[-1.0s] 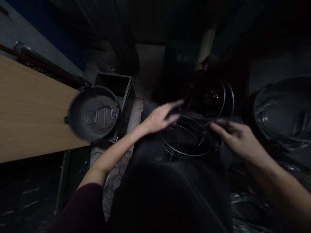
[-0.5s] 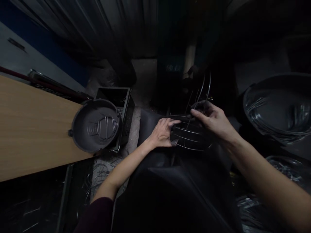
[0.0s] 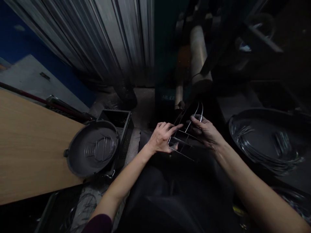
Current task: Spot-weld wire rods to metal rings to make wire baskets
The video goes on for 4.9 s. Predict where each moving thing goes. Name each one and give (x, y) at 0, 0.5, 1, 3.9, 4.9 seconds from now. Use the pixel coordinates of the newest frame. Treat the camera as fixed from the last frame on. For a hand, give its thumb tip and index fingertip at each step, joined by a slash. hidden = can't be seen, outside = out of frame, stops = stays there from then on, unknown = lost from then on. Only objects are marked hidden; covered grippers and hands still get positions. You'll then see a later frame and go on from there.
round wire basket frame: (184, 140) (185, 126) (187, 122) (192, 167) (167, 137)
pair of curved wire rods: (197, 113) (199, 101) hidden (237, 114) (192, 129)
left hand: (178, 145)/(182, 125) (178, 130)/(174, 106) (179, 123)/(178, 95) (168, 148)/(172, 141) (154, 120)/(159, 129)
right hand: (190, 117)/(192, 118) (188, 102)/(191, 105) (187, 98)/(194, 102) unknown

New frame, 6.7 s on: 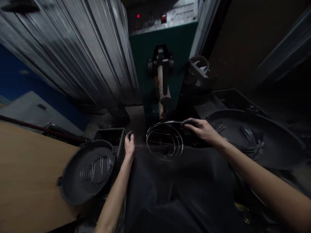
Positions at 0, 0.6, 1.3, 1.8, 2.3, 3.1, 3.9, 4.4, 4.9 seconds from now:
round wire basket frame: (165, 142) (172, 151) (177, 174) (177, 174) (175, 173) (174, 174) (176, 180) (176, 176) (177, 176)
pair of curved wire rods: (168, 122) (166, 124) (172, 144) (175, 143) (179, 147) (179, 147) (165, 124) (166, 117) (166, 116)
left hand: (139, 131)/(139, 130) (156, 131)/(156, 135) (156, 147)/(156, 152) (162, 147)/(160, 150) (163, 149)/(162, 156) (162, 149)/(162, 157) (159, 128)/(161, 126) (159, 121)/(161, 117) (158, 120)/(159, 117)
right hand: (184, 125)/(182, 125) (183, 127)/(172, 120) (192, 149)/(182, 146) (191, 147)/(184, 144) (200, 153)/(192, 145) (200, 153)/(194, 143) (181, 126)/(172, 122) (180, 121)/(171, 116) (178, 119)/(171, 115)

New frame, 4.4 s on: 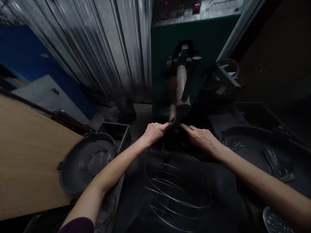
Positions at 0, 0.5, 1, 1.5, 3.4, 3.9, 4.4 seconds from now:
round wire basket frame: (178, 196) (179, 196) (181, 202) (179, 198) (166, 155) (161, 147) (154, 141)
pair of curved wire rods: (176, 125) (175, 124) (175, 123) (175, 124) (196, 150) (185, 139) (177, 135)
left hand: (168, 128)/(170, 124) (166, 127)/(168, 123) (168, 125)/(168, 126) (168, 125)/(168, 127) (151, 142)/(152, 148) (151, 137)/(154, 137) (145, 133)/(148, 134)
right hand: (192, 133)/(181, 124) (190, 129)/(182, 124) (185, 128)/(183, 128) (184, 128)/(187, 131) (290, 229)/(288, 226) unknown

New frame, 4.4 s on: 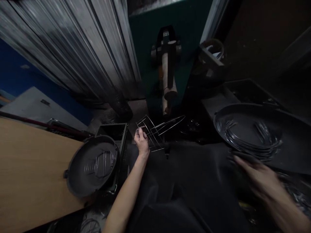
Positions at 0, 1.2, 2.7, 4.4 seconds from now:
pair of curved wire rods: (171, 124) (166, 120) (160, 134) (172, 124)
left hand: (140, 127)/(144, 128) (137, 125)/(140, 126) (141, 135)/(144, 135) (139, 130)/(144, 135)
right hand: (221, 154)/(223, 151) (170, 117)/(174, 119) (159, 134)/(160, 130) unknown

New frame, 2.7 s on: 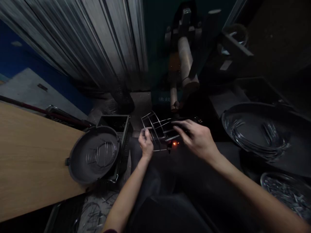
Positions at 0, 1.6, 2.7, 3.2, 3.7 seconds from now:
round wire basket frame: (155, 131) (159, 128) (156, 124) (157, 124) (157, 121)
pair of curved wire rods: (170, 128) (182, 118) (178, 114) (177, 113) (175, 108)
left hand: (148, 127)/(151, 127) (147, 122)/(150, 128) (144, 118)/(149, 123) (144, 115)/(149, 120) (144, 111)/(147, 116)

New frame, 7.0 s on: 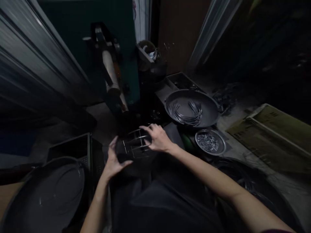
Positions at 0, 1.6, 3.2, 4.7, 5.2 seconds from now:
round wire basket frame: (136, 144) (135, 157) (129, 124) stops
pair of curved wire rods: hidden (178, 125) (128, 103) hidden hidden
left hand: (128, 158)/(117, 138) (173, 136)/(173, 123) (126, 129)/(111, 114) (111, 152)/(99, 145) (160, 135)/(161, 125)

